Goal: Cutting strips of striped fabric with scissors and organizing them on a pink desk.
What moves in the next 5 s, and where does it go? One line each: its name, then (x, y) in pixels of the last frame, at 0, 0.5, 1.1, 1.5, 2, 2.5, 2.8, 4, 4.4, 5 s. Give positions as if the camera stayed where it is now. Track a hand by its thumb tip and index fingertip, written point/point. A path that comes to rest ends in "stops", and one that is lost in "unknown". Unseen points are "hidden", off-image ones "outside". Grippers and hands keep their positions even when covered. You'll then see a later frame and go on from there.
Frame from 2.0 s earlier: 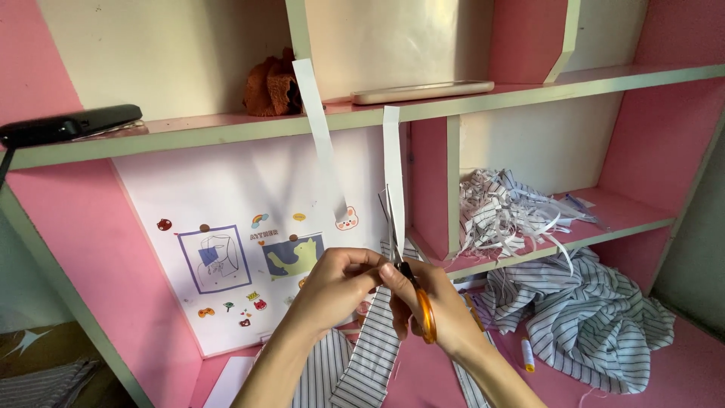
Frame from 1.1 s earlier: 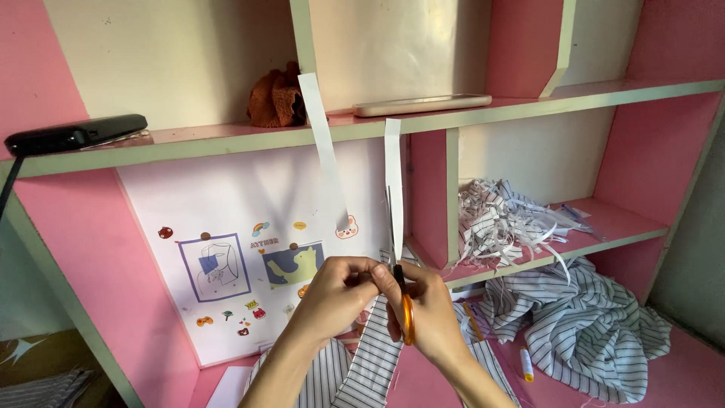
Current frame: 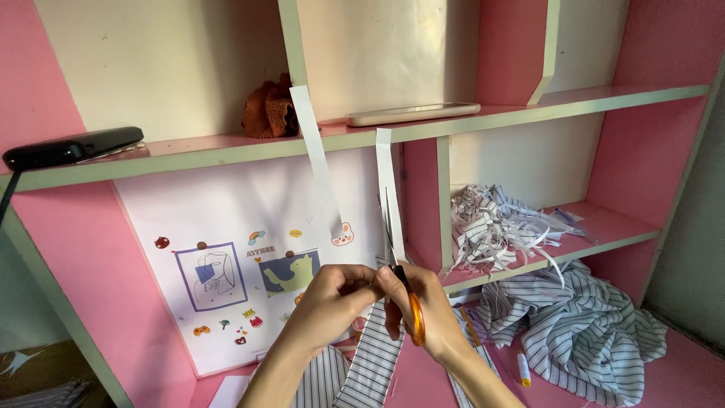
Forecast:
orange-handled scissors: (400, 274) (395, 259) (393, 248) (391, 247) (390, 248) (396, 259) (393, 235) (398, 227) (399, 230) (387, 281)
wide white tape strip: (387, 193) (386, 192) (386, 192) (385, 190) (383, 190) (383, 187) (382, 185) (389, 185) (392, 177) (384, 234)
left hand: (383, 285)/(387, 299) (378, 293)/(391, 306) (388, 287)/(395, 302) (387, 290)/(394, 303) (386, 287)/(390, 302) (380, 291)/(384, 311) (383, 288)/(388, 297) (385, 288)/(382, 301) (384, 295)/(385, 301) (347, 344)/(345, 328)
right hand: (376, 271)/(381, 303) (372, 251)/(378, 288) (367, 240)/(388, 272) (365, 242)/(393, 274) (363, 245)/(384, 277) (374, 254)/(382, 289) (373, 226)/(376, 259) (377, 220)/(384, 253) (373, 226)/(389, 257) (364, 285)/(375, 307)

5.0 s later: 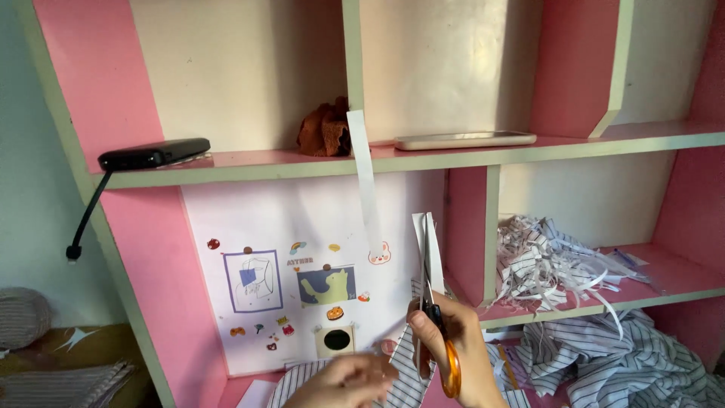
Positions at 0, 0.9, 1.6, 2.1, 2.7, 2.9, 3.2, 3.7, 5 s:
orange-handled scissors: (432, 311) (402, 376) (402, 381) (401, 382) (402, 385) (401, 384) (403, 382) (402, 387) (391, 384)
wide white tape strip: (432, 261) (383, 320) (386, 323) (382, 322) (377, 326) (376, 324) (378, 322) (374, 325) (360, 329)
left hand: (383, 369)/(381, 352) (377, 323)/(378, 328) (378, 326)/(376, 331) (375, 329)/(372, 338) (372, 330)/(373, 342) (371, 329)/(371, 339) (371, 328)/(372, 335) (363, 323)/(363, 325) (354, 325)/(357, 335)
right hand: (408, 311)/(416, 336) (386, 396)/(363, 376) (378, 398)/(364, 374) (376, 397)/(360, 369) (375, 405)/(361, 370) (374, 404)/(360, 376) (376, 400)/(361, 363) (373, 404)/(380, 399) outside/(390, 403)

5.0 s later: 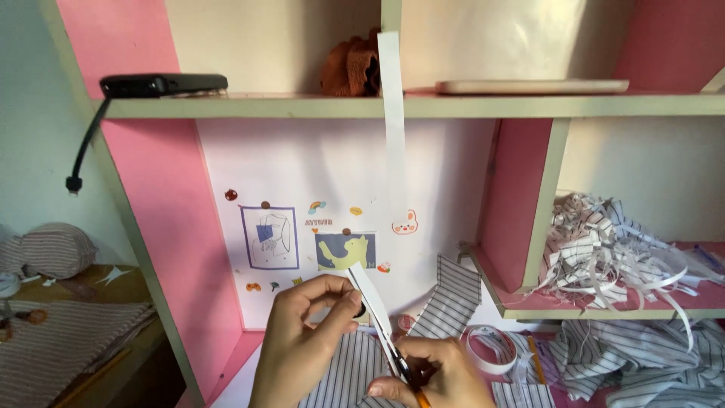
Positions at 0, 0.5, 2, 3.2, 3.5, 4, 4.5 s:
orange-handled scissors: (399, 363) (372, 218) (363, 214) outside outside stops
wide white tape strip: (373, 299) (366, 162) (353, 160) (363, 196) stops
thin white tape strip: hidden hidden hidden outside (411, 383) (404, 397) outside
left hand: (362, 292)/(365, 304) (353, 99)/(319, 136) (341, 130)/(337, 152) (435, 345)/(433, 365) (412, 345)/(415, 373) (416, 365)/(410, 388) (438, 379)/outside
right hand: (369, 388)/(396, 382) (328, 221)/(387, 248) (324, 217)/(378, 239) outside outside outside outside

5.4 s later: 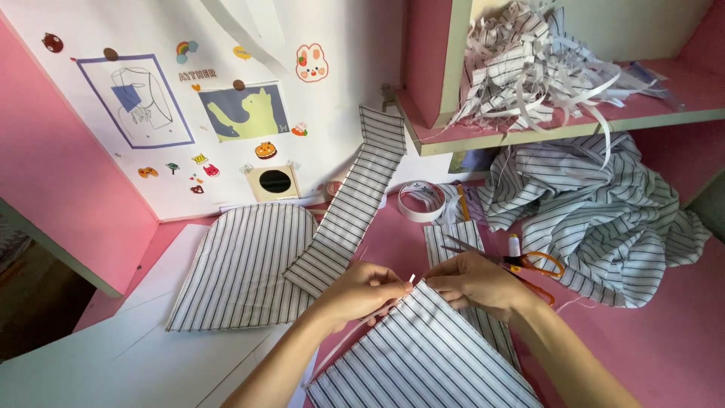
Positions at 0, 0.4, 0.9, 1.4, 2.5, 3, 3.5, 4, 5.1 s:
thin white tape strip: (361, 325) (358, 326) (355, 329) (354, 327) (348, 334) (356, 334) (362, 335) (360, 335) (361, 343)
large striped fabric panel: (421, 358) (424, 366) (428, 374) (428, 375) (428, 378) (428, 380) (430, 381) stops
left hand: (412, 289)/(402, 299) (413, 294)/(408, 302) (414, 291)/(411, 298) (416, 289)/(412, 297) (415, 292)/(410, 299) (410, 297)/(406, 306) (405, 299)/(403, 298) (402, 307)/(399, 298) (404, 298)/(402, 302)
right hand: (424, 283)/(419, 283) (423, 284)/(416, 284) (421, 287)/(417, 287) (421, 285)/(416, 283) (419, 285)/(417, 287) (418, 286)/(417, 286) (418, 284)/(417, 284) (418, 286)/(414, 286) (412, 295)/(412, 285)

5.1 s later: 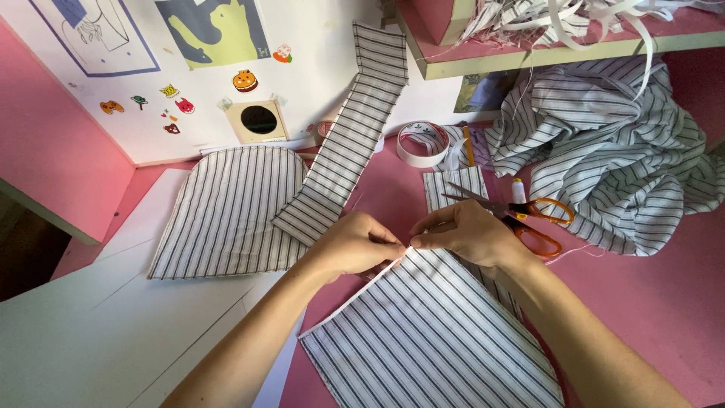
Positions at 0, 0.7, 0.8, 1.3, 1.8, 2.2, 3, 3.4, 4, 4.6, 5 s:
thin white tape strip: (356, 294) (371, 267) (371, 266) (363, 269) (362, 272) (358, 276) (356, 302) (360, 310) (348, 307) (338, 320) (336, 322)
large striped fabric panel: (428, 335) (440, 326) (441, 327) (434, 337) (431, 339) (437, 354) stops
left hand: (402, 247)/(400, 252) (393, 254)/(392, 246) (392, 255)/(391, 244) (389, 257)/(381, 242) (386, 263)/(380, 245) (379, 268)/(376, 252) (368, 281)/(355, 271) (361, 289)/(352, 277) (359, 289)/(348, 278) (329, 308)/(319, 300) (315, 314)/(310, 298)
right hand: (412, 245)/(412, 235) (430, 231)/(428, 222) (435, 226)/(432, 216) (422, 270)/(416, 232) (415, 276)/(406, 240) (408, 284)/(395, 256) (396, 296)/(390, 260) (399, 294)/(389, 260) (399, 301)/(375, 279) (370, 319)/(349, 282) (372, 322)/(347, 287)

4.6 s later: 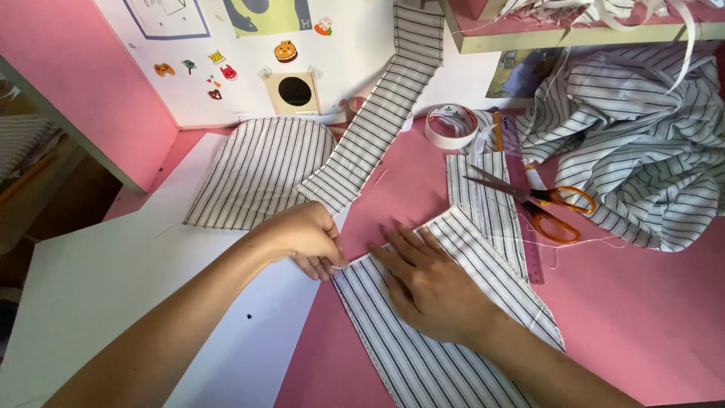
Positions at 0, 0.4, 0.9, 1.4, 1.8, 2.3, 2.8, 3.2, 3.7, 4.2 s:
thin white tape strip: (359, 260) (357, 262) (358, 261) (356, 263) (373, 254) (373, 254) (373, 254) (447, 202) (489, 192) (412, 223)
large striped fabric panel: (447, 323) (447, 323) (447, 323) (447, 323) (447, 323) (447, 323) (447, 323) (441, 293) (435, 284) (435, 292)
left hand: (347, 268)/(338, 260) (333, 272)/(330, 258) (335, 277)/(310, 246) (333, 276)/(311, 245) (365, 258)/(336, 241) (340, 283)/(310, 261) (423, 228)/(418, 223) (439, 244)/(424, 229) (473, 234)/(466, 229) (472, 230)/(459, 235)
right hand: (385, 280)/(368, 244) (387, 282)/(366, 249) (384, 283)/(363, 249) (378, 289)/(360, 250) (375, 295)/(367, 236) (376, 298)/(379, 239) (405, 273)/(445, 185) (467, 230)/(501, 169) (483, 207)/(476, 213) (475, 213)/(472, 221)

